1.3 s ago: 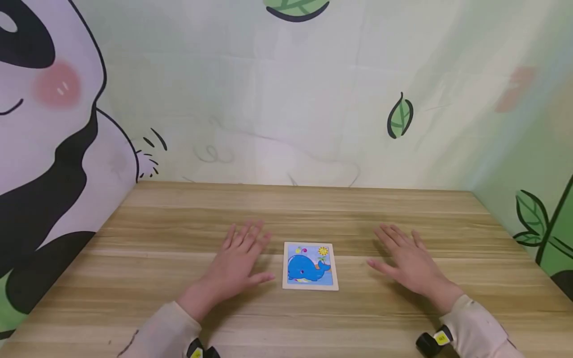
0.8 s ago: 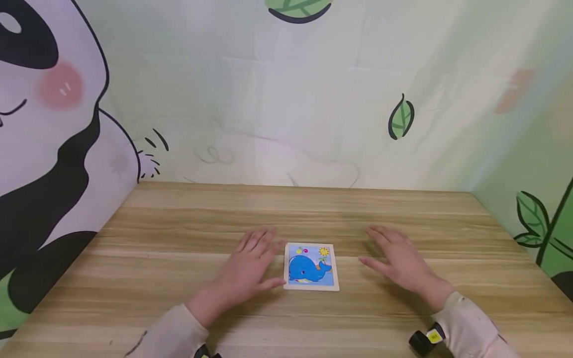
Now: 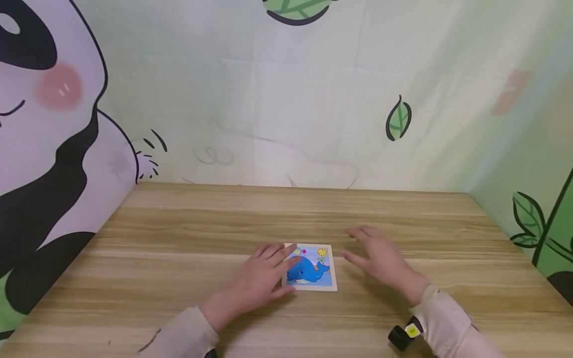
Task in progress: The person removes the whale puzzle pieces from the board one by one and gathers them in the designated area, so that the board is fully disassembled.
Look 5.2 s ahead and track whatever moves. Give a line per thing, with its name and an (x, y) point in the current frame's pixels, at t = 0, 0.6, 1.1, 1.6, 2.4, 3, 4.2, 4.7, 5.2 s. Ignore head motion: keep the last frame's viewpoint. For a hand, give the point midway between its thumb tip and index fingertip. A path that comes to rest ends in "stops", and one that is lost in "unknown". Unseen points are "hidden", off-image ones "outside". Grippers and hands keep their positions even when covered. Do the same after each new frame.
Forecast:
left hand: (295, 265) (303, 273) stops
right hand: (335, 237) (319, 239) (309, 242) (299, 244) (293, 245) (292, 245) (294, 245) (293, 244) (292, 240)

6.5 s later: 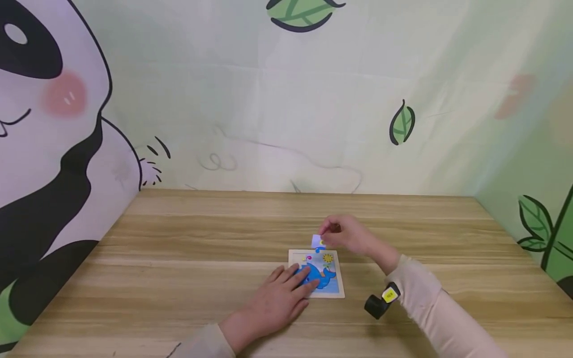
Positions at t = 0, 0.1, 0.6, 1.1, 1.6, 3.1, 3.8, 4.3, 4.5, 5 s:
light blue corner puzzle piece with dark blue tab: (318, 243) (320, 243) (335, 245) (347, 254) (351, 261) (352, 267) stops
right hand: (315, 233) (317, 232) (329, 235) (340, 241) (344, 248) (345, 245) (334, 242) (327, 243) (321, 243) (308, 247)

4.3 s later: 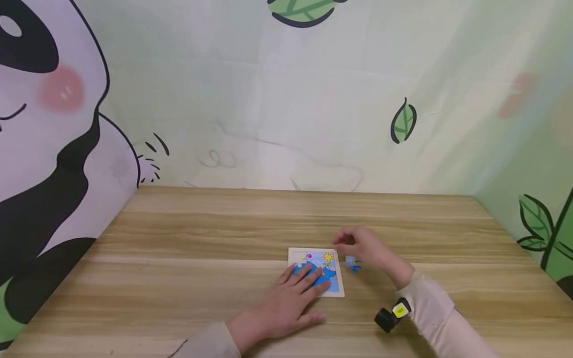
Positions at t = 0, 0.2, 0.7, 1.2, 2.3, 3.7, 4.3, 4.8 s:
right hand: (328, 241) (321, 242) (308, 246) (302, 249) (302, 252) (302, 249) (308, 245) (308, 244)

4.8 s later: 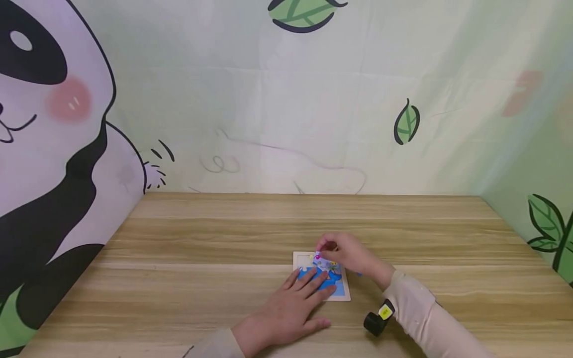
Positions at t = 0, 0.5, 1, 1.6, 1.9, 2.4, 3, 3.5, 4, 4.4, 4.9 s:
puzzle piece with pink dot: (321, 261) (328, 253) (346, 250) (362, 257) (371, 261) (377, 264) stops
right hand: (312, 247) (320, 241) (335, 238) (351, 245) (357, 249) (363, 250) (363, 252) (363, 251) (358, 246) (350, 246) (339, 247)

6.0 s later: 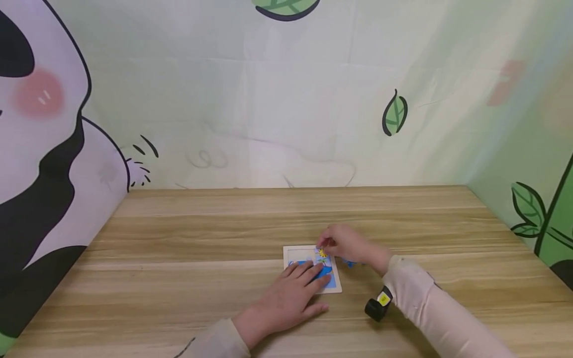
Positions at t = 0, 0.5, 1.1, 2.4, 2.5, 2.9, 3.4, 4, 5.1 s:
puzzle piece with yellow sun: (322, 256) (322, 255) (323, 256) (324, 254) (324, 254) (328, 250) (335, 246) (352, 246) (375, 251)
right hand: (315, 244) (314, 243) (313, 244) (314, 241) (314, 240) (317, 236) (325, 234) (340, 233) (361, 239)

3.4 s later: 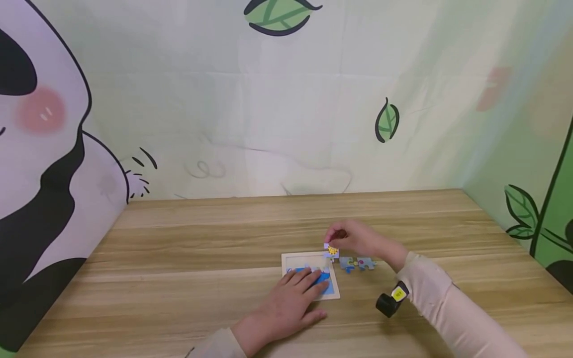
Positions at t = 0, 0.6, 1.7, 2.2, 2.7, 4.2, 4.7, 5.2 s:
puzzle piece with yellow sun: (332, 252) (348, 251) (371, 255) (378, 261) (382, 264) stops
right hand: (321, 239) (336, 238) (358, 244) (364, 248) (367, 251) (366, 250) (362, 245) (353, 245)

